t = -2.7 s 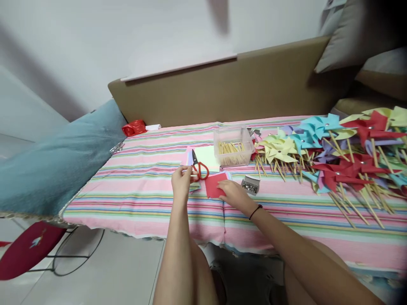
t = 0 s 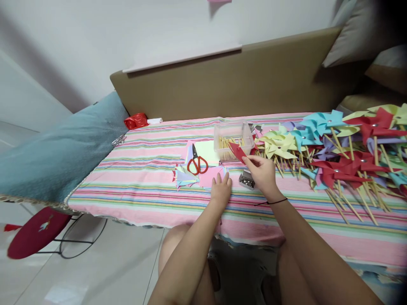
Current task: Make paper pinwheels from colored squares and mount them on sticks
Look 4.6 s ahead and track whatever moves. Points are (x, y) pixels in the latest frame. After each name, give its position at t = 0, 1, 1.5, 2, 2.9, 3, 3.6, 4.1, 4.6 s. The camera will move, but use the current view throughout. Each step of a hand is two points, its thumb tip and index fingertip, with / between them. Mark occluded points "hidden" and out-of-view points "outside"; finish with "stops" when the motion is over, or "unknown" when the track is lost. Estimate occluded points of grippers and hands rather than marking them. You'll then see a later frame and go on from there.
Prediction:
red paper square (pinwheel): (238, 152) (240, 155) (244, 156) (239, 166) (239, 172) (240, 172) (234, 168) (235, 169) (233, 166)
left hand: (228, 185)/(232, 181) (235, 188)/(231, 185) (228, 180)/(231, 179) (240, 166)/(231, 159) (243, 173)/(230, 163) (244, 174)/(231, 163) (240, 169)/(227, 160) (241, 170)/(228, 161) (233, 163)/(227, 159)
right hand: (243, 157)/(241, 158) (244, 159)/(241, 160) (252, 156)/(252, 156) (254, 163)/(252, 163) (256, 160)/(257, 163) (256, 161)/(257, 163) (250, 162)/(251, 158) (252, 163)/(253, 159) (255, 163)/(258, 157)

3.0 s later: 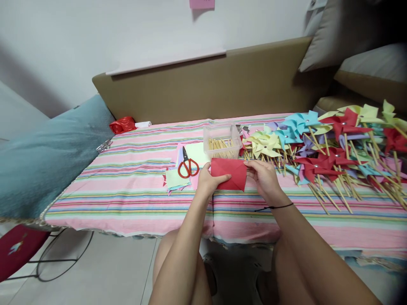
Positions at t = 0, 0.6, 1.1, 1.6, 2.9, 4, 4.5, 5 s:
red paper square (pinwheel): (229, 174) (223, 170) (224, 171) (222, 169) (228, 169) (232, 183) (233, 186) (231, 187)
left hand: (233, 175)/(221, 165) (229, 171)/(217, 162) (230, 172)/(217, 163) (222, 165)/(216, 162) (232, 168)/(224, 161) (230, 172)/(230, 173) (234, 178)/(230, 174) (231, 179)/(229, 175)
right hand: (244, 162)/(245, 164) (238, 163)/(239, 159) (240, 164)/(241, 160) (243, 164)/(245, 158) (233, 169)/(244, 152) (232, 177)/(236, 159) stops

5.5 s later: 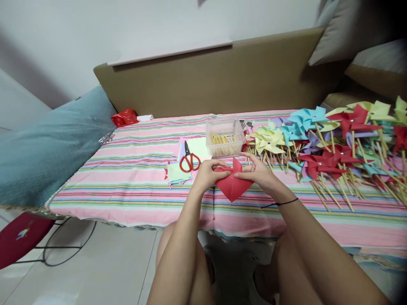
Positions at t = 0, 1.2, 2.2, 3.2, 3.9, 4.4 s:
red paper square (pinwheel): (233, 181) (234, 166) (223, 156) (233, 156) stops
left hand: (232, 174)/(231, 169) (236, 163)/(221, 159) (223, 156)/(211, 154) (235, 158)/(216, 155) (234, 158)/(216, 156) (233, 158)/(213, 155)
right hand: (235, 174)/(238, 154) (235, 163)/(248, 148) (232, 167)/(231, 162) (238, 158)/(253, 145) stops

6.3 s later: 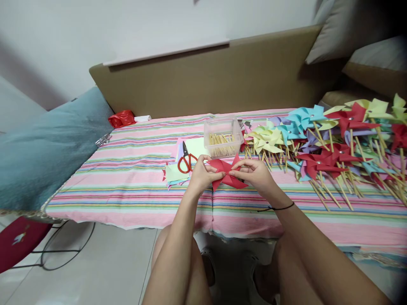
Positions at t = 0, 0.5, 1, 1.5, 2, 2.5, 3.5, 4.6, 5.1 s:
red paper square (pinwheel): (228, 173) (228, 172) (229, 174) (229, 174) (224, 169) (211, 166) (210, 166) (215, 165) (219, 164)
small metal thumbtack: hidden hidden hidden hidden hidden hidden hidden (247, 157) (228, 168)
left hand: (228, 174)/(211, 162) (229, 173)/(212, 162) (230, 173)/(214, 162) (231, 176)/(217, 162) (222, 171)/(208, 160) (209, 168)/(194, 159) (209, 168)/(194, 159) (213, 167)/(197, 158) (218, 167)/(203, 158)
right hand: (229, 173)/(233, 171) (229, 172)/(235, 164) (230, 174)/(238, 151) (231, 174)/(238, 153) (235, 164)/(239, 153) (238, 173)/(236, 178) (239, 171)/(238, 176) (246, 156)/(251, 156) (231, 168)/(232, 167)

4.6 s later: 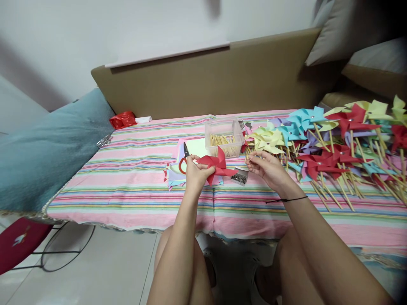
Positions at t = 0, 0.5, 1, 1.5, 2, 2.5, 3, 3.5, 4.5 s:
red paper square (pinwheel): (217, 166) (220, 165) (225, 163) (226, 163) (226, 163) (226, 163) (228, 164) (231, 167) (235, 170)
small metal thumbtack: (248, 158) (230, 169) (231, 166) (231, 166) (232, 166) (232, 166) (233, 167) hidden hidden
left hand: (214, 167)/(199, 159) (219, 168)/(204, 159) (227, 166)/(209, 158) (229, 166)/(211, 158) (229, 166)/(211, 157) (229, 167)/(212, 157) (232, 169)/(214, 158) (231, 170)/(214, 159) (234, 173)/(217, 158)
right hand: (248, 157)/(252, 156) (232, 169)/(234, 167) (232, 167)/(231, 166) (232, 167)/(231, 166) (234, 166)/(233, 167) (234, 166)/(232, 167) (233, 167)/(234, 168) (235, 168)/(242, 150) (236, 169)/(246, 150)

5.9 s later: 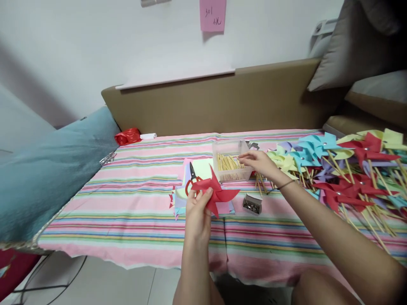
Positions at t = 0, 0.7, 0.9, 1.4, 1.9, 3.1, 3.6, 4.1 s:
red paper square (pinwheel): (214, 191) (206, 190) (211, 189) (233, 209) outside hidden hidden outside
wooden stick: hidden hidden hidden (257, 202) outside hidden hidden outside
left hand: (213, 188)/(203, 184) (202, 184)/(193, 177) (207, 183)/(199, 179) (234, 202)/(213, 183) outside unknown
right hand: (240, 161)/(237, 159) (225, 166)/(227, 164) (223, 157)/(225, 159) (261, 210)/(252, 213) outside unknown

